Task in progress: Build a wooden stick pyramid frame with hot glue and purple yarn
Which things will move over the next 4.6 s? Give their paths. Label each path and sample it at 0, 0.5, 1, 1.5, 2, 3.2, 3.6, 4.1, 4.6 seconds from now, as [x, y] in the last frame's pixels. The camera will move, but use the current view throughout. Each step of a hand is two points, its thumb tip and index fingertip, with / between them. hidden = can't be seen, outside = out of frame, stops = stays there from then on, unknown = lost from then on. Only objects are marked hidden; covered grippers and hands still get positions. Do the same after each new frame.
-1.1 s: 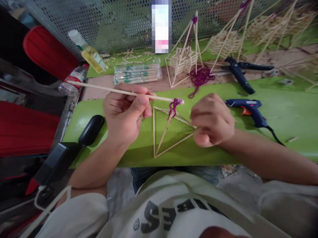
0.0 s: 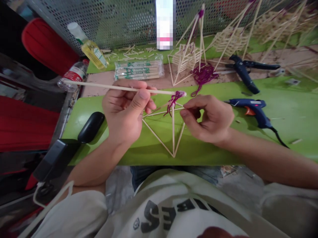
long wooden stick: [124, 89] [122, 87] [121, 87] [119, 86] [120, 85] [124, 86] [121, 86] [115, 89] [123, 88]
stick pyramid frame tied with purple yarn: [167, 122] [168, 122] [167, 123] [169, 122] [169, 121] [169, 119] [168, 120] [166, 123] [167, 134]
left hand: [150, 86]/[144, 87] [150, 87]/[145, 88] [150, 87]/[147, 89] [148, 85]/[144, 86] [148, 83]/[143, 85] [142, 92]/[141, 86] [143, 91]/[141, 85] [146, 86]/[142, 87] [144, 89]/[145, 87]
right hand: [182, 110]/[184, 111] [179, 103]/[177, 106] [179, 105]/[179, 105] [182, 103]/[183, 106] [187, 111]/[186, 112] [168, 114]/[171, 120] [176, 127]/[184, 130] [172, 115]/[173, 96] [178, 128]/[168, 112]

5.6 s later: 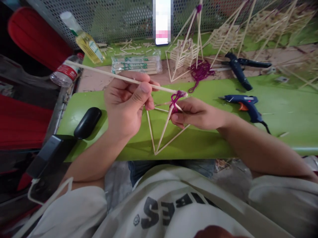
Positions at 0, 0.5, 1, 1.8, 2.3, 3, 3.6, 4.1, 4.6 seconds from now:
long wooden stick: [127, 79] [126, 79] [126, 80] [128, 81] [129, 81] [128, 83] [131, 79] [132, 79] [136, 83]
stick pyramid frame tied with purple yarn: [166, 121] [168, 120] [169, 121] [167, 125] [167, 124] [167, 125] [169, 124] [163, 125] [168, 114]
left hand: [151, 78]/[149, 84] [149, 81]/[147, 81] [150, 78]/[149, 83] [149, 80]/[148, 84] [151, 79]/[147, 85] [152, 81]/[148, 86] [150, 77]/[147, 83] [148, 78]/[146, 83] [138, 71]/[141, 82]
right hand: [170, 122]/[179, 125] [187, 111]/[186, 96] [174, 133]/[176, 111] [174, 118]/[174, 132] [172, 118]/[174, 133] [172, 116]/[174, 132] [159, 161]/[173, 144] [174, 120]/[181, 119] [180, 117]/[181, 120]

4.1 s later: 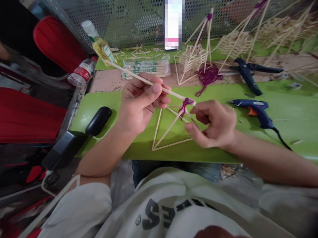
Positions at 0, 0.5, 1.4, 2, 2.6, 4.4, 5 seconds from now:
long wooden stick: [148, 82] [153, 85] [155, 129] [182, 132] [181, 133] [180, 119] [184, 116]
stick pyramid frame tied with purple yarn: [173, 126] [179, 114] [209, 69] [189, 69] [162, 44] [99, 64] [107, 66]
left hand: [163, 81]/[160, 85] [158, 75]/[156, 84] [185, 126]/[190, 101] [189, 116]/[195, 114] [184, 113]/[188, 101] [168, 101]/[170, 93] [172, 101]/[179, 97]
right hand: [183, 121]/[190, 121] [189, 119]/[190, 121] [208, 107]/[206, 101] [204, 102]/[198, 91] [185, 136]/[205, 93] [197, 140]/[225, 123] unknown

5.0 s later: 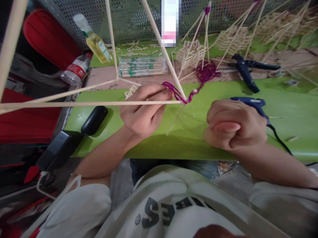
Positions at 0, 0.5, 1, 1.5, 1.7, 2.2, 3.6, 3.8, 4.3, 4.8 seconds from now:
long wooden stick: [180, 114] [181, 113] [182, 113] [182, 113] [180, 113] [181, 113] [161, 101] [166, 108] [167, 107] [180, 110]
stick pyramid frame tied with purple yarn: [97, 61] [101, 61] [102, 62] [103, 62] [100, 61] [101, 59] [85, 52] [85, 56] [89, 55] [99, 60]
left hand: [167, 98]/[175, 94] [165, 95]/[176, 96] [165, 96]/[178, 94] [168, 96]/[178, 95] [166, 96]/[175, 92] [168, 97]/[178, 95] [147, 86]/[150, 73] [152, 91]/[157, 75] [157, 97]/[158, 80] [164, 97]/[175, 92]

